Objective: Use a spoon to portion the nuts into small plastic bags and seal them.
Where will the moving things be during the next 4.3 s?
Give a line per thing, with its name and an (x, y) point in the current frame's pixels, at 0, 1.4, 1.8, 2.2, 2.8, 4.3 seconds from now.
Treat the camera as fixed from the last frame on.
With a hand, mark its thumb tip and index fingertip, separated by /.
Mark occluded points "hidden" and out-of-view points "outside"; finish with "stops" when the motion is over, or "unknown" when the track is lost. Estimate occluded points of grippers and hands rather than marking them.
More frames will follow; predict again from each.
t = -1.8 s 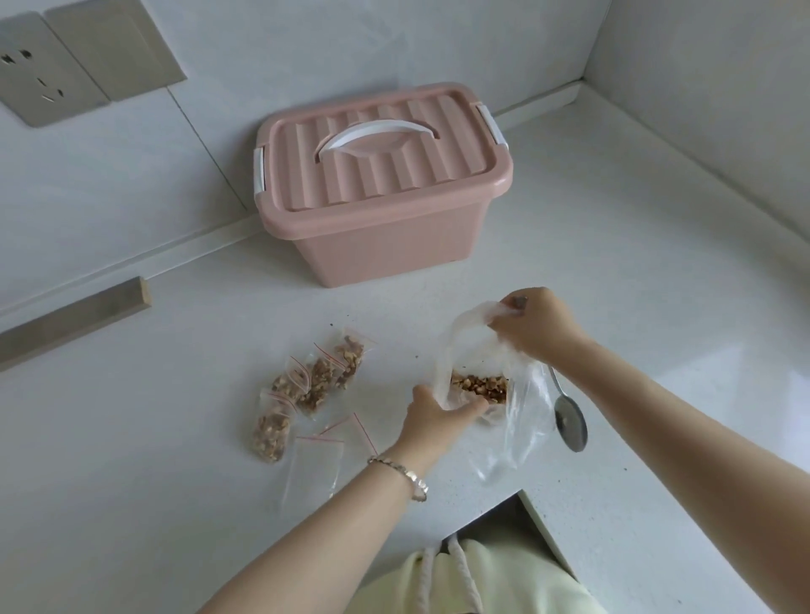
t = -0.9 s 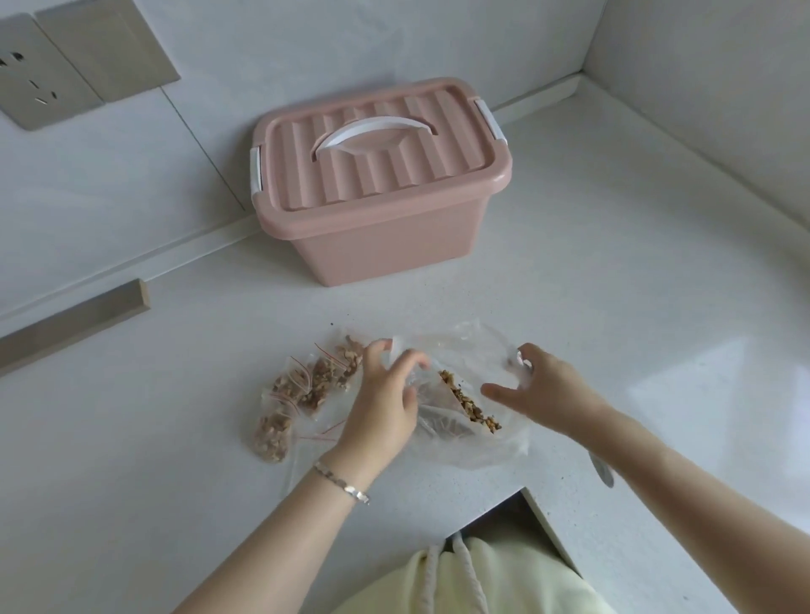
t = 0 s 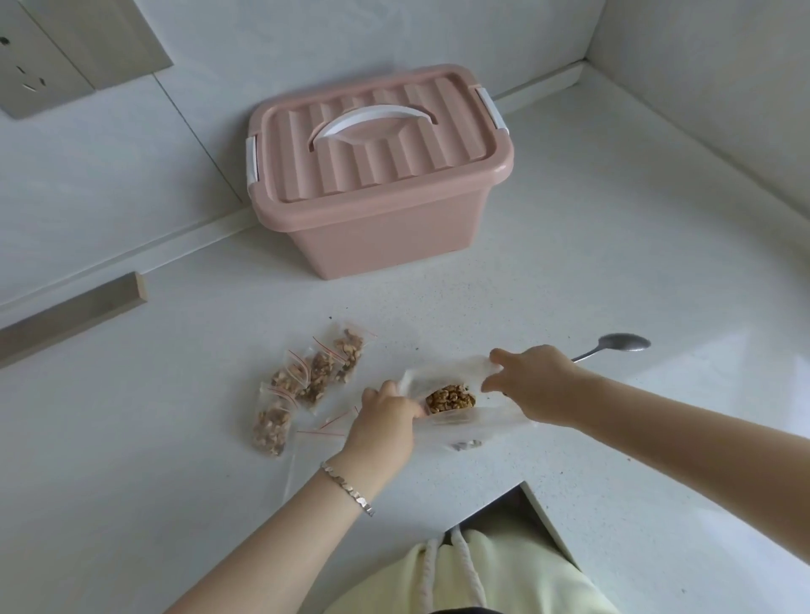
large clear plastic bag of nuts: (456, 403) (467, 403) (461, 406) (435, 404) stops
metal spoon: (600, 347) hidden (587, 389) (608, 419) hidden hidden
small clear zip bag: (310, 461) (310, 461) (310, 461) (310, 461) (324, 461) (442, 427)
left hand: (390, 412)/(417, 402) (424, 436)/(449, 411) (456, 463)/(430, 368) (389, 424)/(405, 387) (337, 469)/(318, 445) (458, 424)/(464, 431)
right hand: (507, 382)/(468, 373) (505, 393)/(510, 362) (504, 460)/(475, 359) (492, 402)/(485, 352) (465, 421)/(457, 408) (443, 441)/(434, 432)

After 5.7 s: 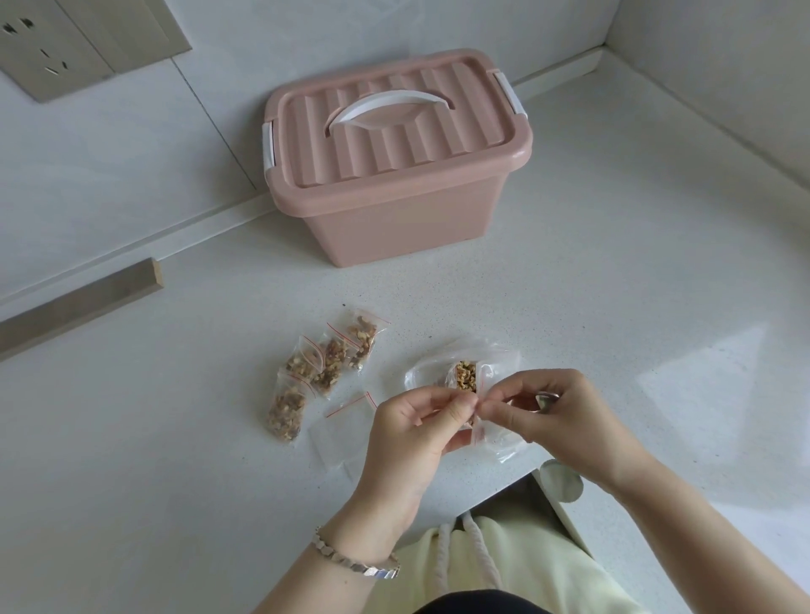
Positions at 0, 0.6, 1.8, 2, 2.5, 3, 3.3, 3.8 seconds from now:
metal spoon: (557, 471) hidden (573, 467) (571, 453) (567, 419) (543, 398) (516, 404) (498, 403)
small clear zip bag: (489, 422) (484, 428) (480, 415) (471, 427) (424, 415) (412, 421) (417, 422) (405, 429)
left hand: (477, 399)/(484, 401) (477, 414)/(491, 409) (522, 484)/(489, 339) (522, 454)/(488, 359) (471, 426)/(441, 394) (444, 427)/(428, 400) (446, 427)/(433, 413) (431, 430)/(413, 419)
right hand: (472, 409)/(476, 418) (476, 402)/(475, 417) (478, 388)/(521, 410) (469, 404)/(508, 423) (556, 335)/(537, 393) (593, 362)/(561, 396) (583, 373)/(545, 403) (552, 390)/(518, 408)

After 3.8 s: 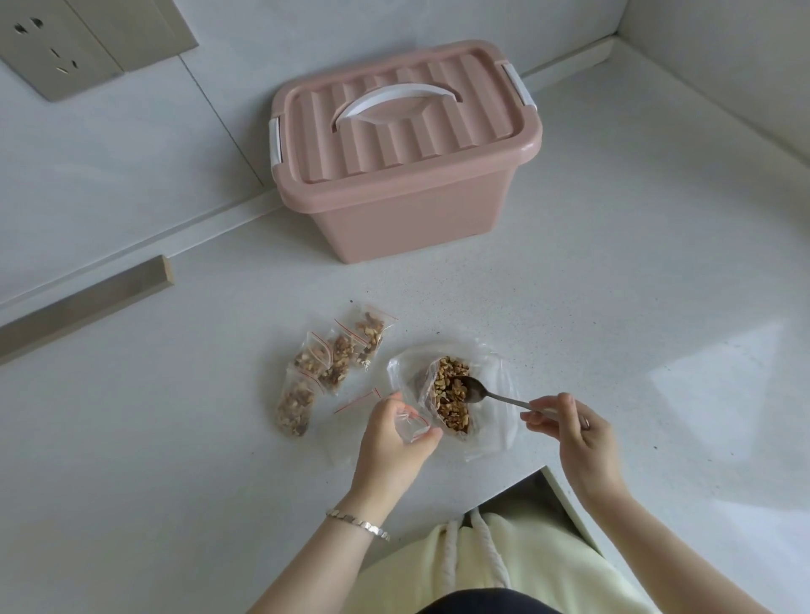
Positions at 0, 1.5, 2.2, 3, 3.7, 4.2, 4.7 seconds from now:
metal spoon: (506, 400) (515, 387) (513, 411) (523, 391) (538, 389) (513, 401) (512, 420)
small clear zip bag: (413, 425) (435, 393) (425, 414) (427, 398) (425, 400) (427, 414) (425, 414)
left hand: (439, 427)/(421, 416) (466, 394)/(442, 376) (455, 420)/(431, 396) (462, 402)/(427, 379) (455, 400)/(427, 383) (455, 423)/(432, 402) (455, 425)/(432, 400)
right hand: (562, 387)/(527, 405) (601, 382)/(546, 408) (556, 404)/(531, 421) (613, 366)/(561, 395) (605, 395)/(563, 411) (546, 409)/(524, 422) (578, 407)/(541, 425)

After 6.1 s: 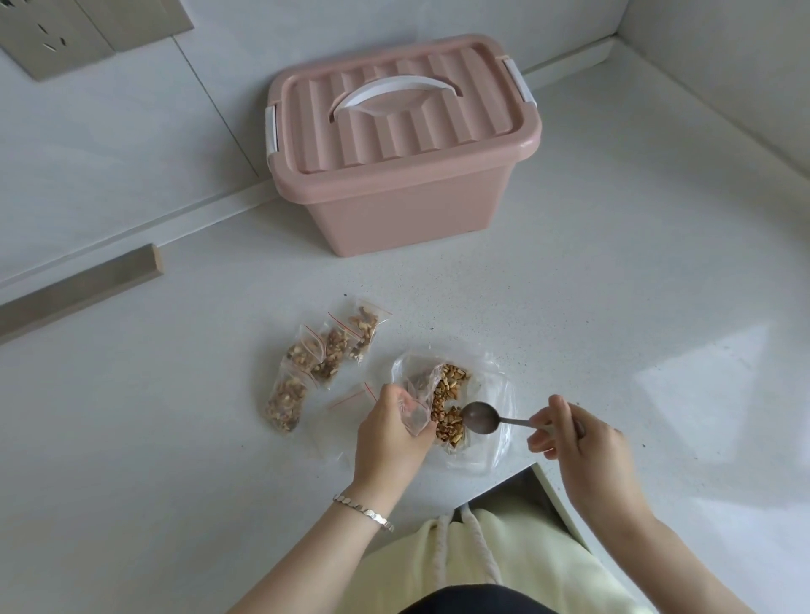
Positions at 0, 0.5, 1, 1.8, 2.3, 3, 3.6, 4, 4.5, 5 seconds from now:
metal spoon: (513, 422) (497, 423) (520, 396) (523, 399) (510, 411) (489, 424) (518, 384) (495, 398) (513, 435) (498, 438)
small clear zip bag: (414, 413) (415, 417) (418, 404) (423, 404) (398, 423) (409, 415) (412, 397) (428, 399) (408, 418) (407, 422)
left hand: (435, 416)/(414, 403) (438, 423)/(419, 407) (442, 409)/(418, 395) (457, 400)/(433, 375) (433, 436)/(401, 387) (438, 418)/(417, 404) (441, 400)/(416, 388) (455, 393)/(430, 378) (434, 421)/(413, 408) (433, 426)/(417, 417)
right hand: (552, 398)/(528, 427) (552, 404)/(518, 425) (601, 382)/(557, 403) (612, 403)/(552, 424) (561, 398)/(530, 423) (539, 405)/(510, 427) (604, 363)/(558, 390) (571, 390)/(522, 419) (555, 397)/(533, 433) (556, 408)/(527, 436)

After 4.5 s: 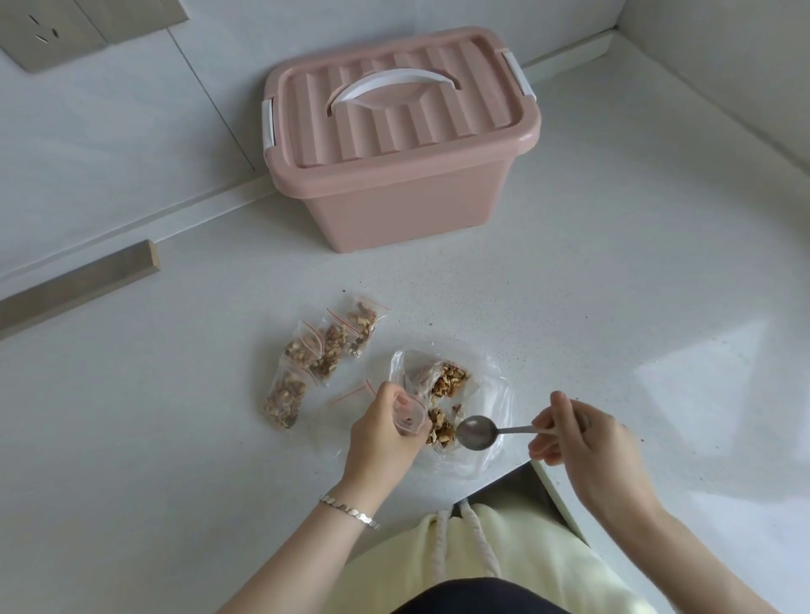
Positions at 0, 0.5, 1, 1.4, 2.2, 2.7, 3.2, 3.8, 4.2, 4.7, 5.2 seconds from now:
metal spoon: (513, 430) (497, 433) (487, 418) (509, 409) (529, 389) (506, 405) (491, 410) (508, 406) (490, 386) (474, 411) (508, 407)
small clear zip bag: (408, 414) (407, 417) (414, 420) (407, 408) (417, 401) (418, 415) (413, 408) (408, 413) (418, 396) (427, 410) (407, 408)
left hand: (433, 417)/(412, 403) (433, 421)/(416, 413) (440, 424)/(425, 417) (426, 411)/(411, 402) (439, 403)/(419, 391) (436, 418)/(419, 404) (434, 413)/(421, 406) (430, 412)/(414, 402) (444, 394)/(422, 374) (447, 405)/(435, 379) (427, 405)/(409, 396)
right hand: (555, 392)/(532, 428) (555, 403)/(526, 431) (529, 406)/(501, 421) (579, 395)/(542, 413) (591, 366)/(555, 398) (542, 387)/(520, 412) (537, 395)/(511, 414) (570, 394)/(539, 411) (571, 383)/(518, 395) (509, 409)/(479, 424) (540, 383)/(521, 412)

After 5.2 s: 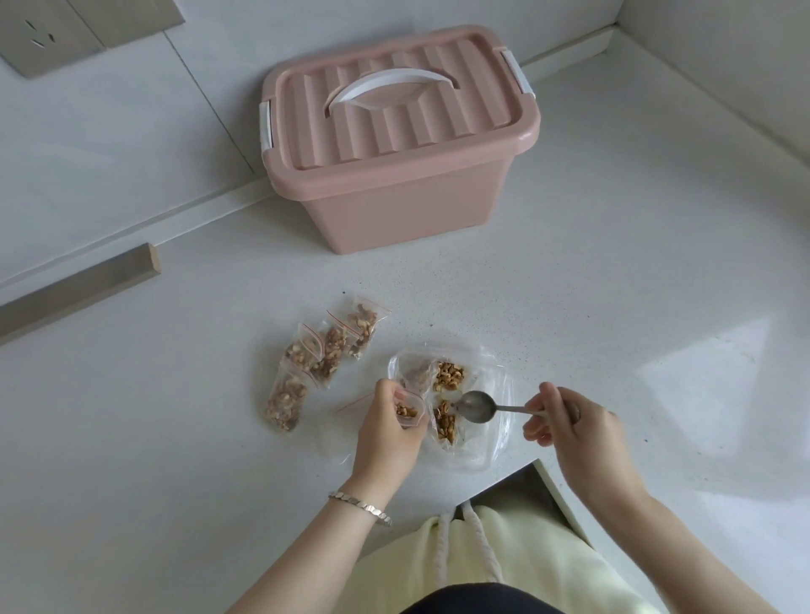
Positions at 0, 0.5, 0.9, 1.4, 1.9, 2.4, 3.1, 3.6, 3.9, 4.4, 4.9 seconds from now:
metal spoon: (509, 409) (490, 414) (510, 408) (476, 401) (445, 412) (458, 410) (490, 393) (498, 377) (504, 398) (522, 414) (531, 413)
small clear zip bag: (408, 410) (410, 414) (408, 414) (404, 410) (280, 415) (286, 429) stops
small clear zip bag: (347, 420) (347, 420) (347, 420) (347, 420) (347, 420) (347, 420) (347, 406) (412, 382) (445, 388) stops
left hand: (428, 407)/(409, 397) (431, 414)/(415, 402) (429, 414)/(410, 402) (425, 409)/(408, 397) (309, 402)/(274, 408) (356, 416)/(356, 386) (334, 396)/(335, 397) (390, 366)/(380, 361) (464, 384)/(466, 391) (466, 384)/(471, 398) (458, 394)/(472, 398)
right hand: (541, 385)/(522, 414) (540, 392)/(514, 415) (578, 389)/(545, 412) (529, 403)/(496, 409) (478, 388)/(476, 430) (491, 382)/(488, 421) (507, 346)/(497, 391) (436, 376)/(444, 386) (452, 397)/(440, 391) (449, 416)/(440, 399) (457, 410)/(446, 411)

